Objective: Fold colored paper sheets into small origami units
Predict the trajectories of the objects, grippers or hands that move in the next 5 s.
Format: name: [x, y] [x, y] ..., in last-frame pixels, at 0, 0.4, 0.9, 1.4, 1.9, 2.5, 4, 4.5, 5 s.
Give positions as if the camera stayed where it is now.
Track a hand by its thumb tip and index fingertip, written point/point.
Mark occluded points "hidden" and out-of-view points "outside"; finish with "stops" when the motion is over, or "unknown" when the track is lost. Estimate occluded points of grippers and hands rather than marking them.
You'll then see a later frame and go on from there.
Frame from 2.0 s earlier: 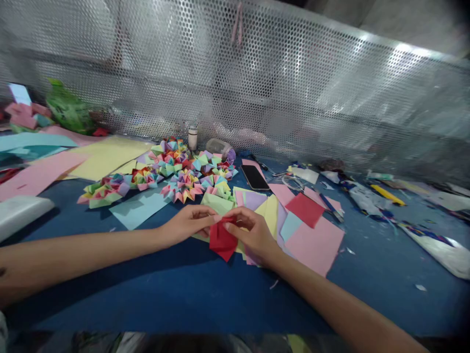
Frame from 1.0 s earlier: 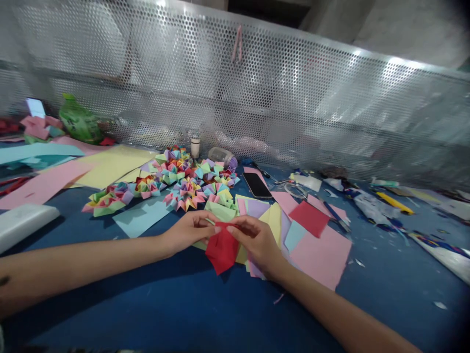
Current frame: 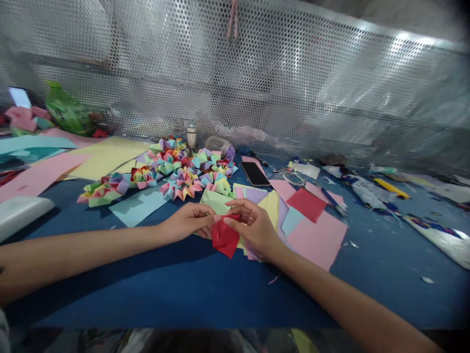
red origami paper: [225, 237] [227, 211] [228, 228] [221, 238] [224, 237] [226, 238] [224, 230] stops
left hand: [224, 217]/[217, 228] [219, 207]/[217, 217] [223, 219]/[215, 226] [223, 218]/[217, 217] [223, 215]/[220, 218] [222, 219]/[221, 223] [220, 209]/[219, 215] [218, 221]/[221, 212] [221, 217]/[221, 213]
right hand: [225, 219]/[226, 205] [224, 219]/[231, 195] [229, 212]/[228, 202] [225, 219]/[223, 212] [229, 216]/[222, 217] [225, 219]/[227, 213] [228, 215]/[226, 207] [225, 222]/[223, 220] [226, 218]/[224, 218]

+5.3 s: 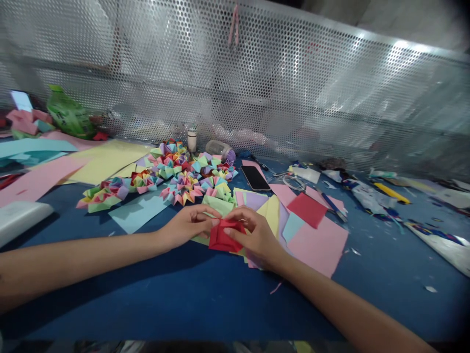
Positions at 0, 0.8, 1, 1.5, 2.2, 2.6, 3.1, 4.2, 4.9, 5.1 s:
red origami paper: [225, 235] [227, 235] [229, 237] [228, 241] [225, 245] [226, 245] [227, 240] [222, 231] [223, 241] [222, 245]
left hand: [222, 222]/[221, 219] [219, 222]/[222, 219] [218, 224]/[223, 218] [219, 223]/[217, 230] [219, 221]/[217, 230] [220, 223]/[219, 229] [222, 223]/[220, 221] [221, 224]/[205, 220] [221, 223]/[215, 222] [221, 219]/[218, 223]
right hand: [225, 228]/[225, 221] [227, 220]/[224, 219] [227, 219]/[224, 223] [226, 221]/[225, 227] [225, 224]/[223, 229] [225, 222]/[224, 228] [230, 228]/[225, 226] [228, 221]/[232, 206] [228, 222]/[227, 217] [227, 226]/[224, 224]

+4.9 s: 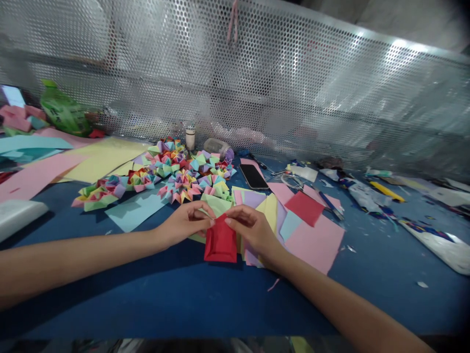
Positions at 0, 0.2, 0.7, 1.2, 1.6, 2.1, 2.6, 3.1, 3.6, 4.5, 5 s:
red origami paper: [221, 239] [220, 243] [224, 248] [221, 247] [223, 248] [224, 243] [228, 230] [225, 233] [220, 226] [210, 238] [210, 238]
left hand: [219, 221]/[214, 220] [219, 217]/[216, 221] [219, 226]/[218, 227] [220, 225]/[219, 230] [220, 226]/[220, 230] [219, 222]/[217, 227] [217, 222]/[220, 214] [219, 224]/[210, 216] [216, 215]/[205, 208] [194, 244]/[208, 235] [197, 242]/[206, 239]
right hand: [226, 221]/[226, 216] [225, 224]/[222, 222] [224, 224]/[228, 220] [222, 226]/[227, 220] [222, 226]/[228, 220] [225, 221]/[229, 219] [229, 218]/[229, 216] [223, 224]/[226, 216] [230, 217]/[231, 207] [220, 259]/[218, 259] [220, 258]/[213, 255]

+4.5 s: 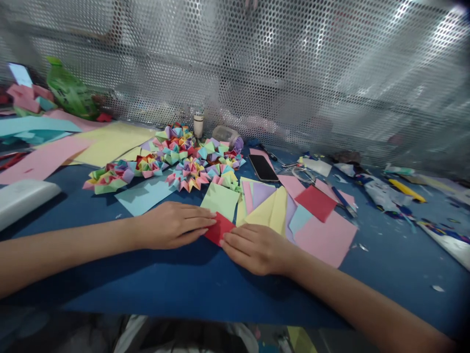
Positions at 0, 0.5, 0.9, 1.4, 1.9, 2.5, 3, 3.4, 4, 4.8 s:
left hand: [203, 233]/[217, 225] [206, 231]/[215, 229] [202, 233]/[224, 225] [206, 238]/[232, 235] [196, 249]/[216, 244] [193, 248]/[211, 243] [193, 246]/[212, 241] [193, 247]/[217, 241] [195, 262]/[219, 243] [192, 255]/[213, 248]
right hand: [229, 250]/[226, 249] [229, 249]/[222, 245] [232, 251]/[222, 245] [230, 249]/[222, 246] [226, 243]/[224, 242] [223, 232]/[226, 235] [223, 231]/[228, 235] [223, 230]/[228, 236] [225, 229]/[229, 218] [231, 259]/[231, 259]

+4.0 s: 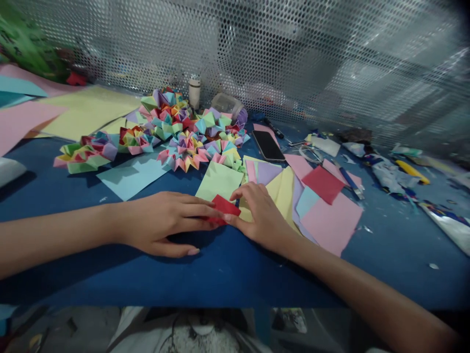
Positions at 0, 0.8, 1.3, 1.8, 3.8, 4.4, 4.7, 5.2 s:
red origami paper: [223, 210] [217, 216] [217, 225] [216, 225] [213, 222] [219, 223] [220, 224] [223, 227]
left hand: [195, 252]/[222, 231] [192, 245]/[216, 236] [186, 262]/[214, 244] unknown
right hand: [228, 214]/[233, 202] [237, 248]/[236, 247] [238, 263]/[232, 259] [233, 241]/[225, 237] [219, 225]/[226, 221] [239, 219]/[223, 207] [239, 229]/[225, 223] [238, 250]/[234, 252]

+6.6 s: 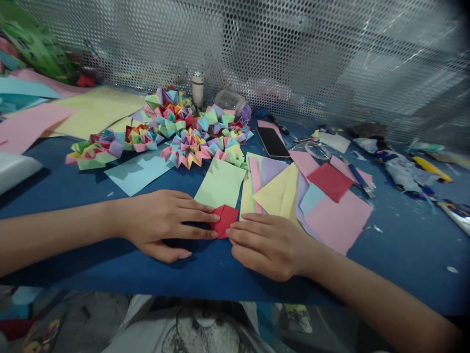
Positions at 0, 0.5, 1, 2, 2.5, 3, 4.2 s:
left hand: [187, 254]/[217, 240] [185, 254]/[214, 237] [185, 255]/[215, 237] [189, 263]/[222, 234] [187, 261]/[224, 233] [188, 258]/[217, 236] [180, 249]/[210, 233]
right hand: [237, 253]/[233, 254] [231, 228]/[228, 228] [229, 221]/[234, 224] [229, 220]/[236, 211] [250, 216]/[231, 208] [244, 246]/[229, 248] [228, 232]/[222, 229]

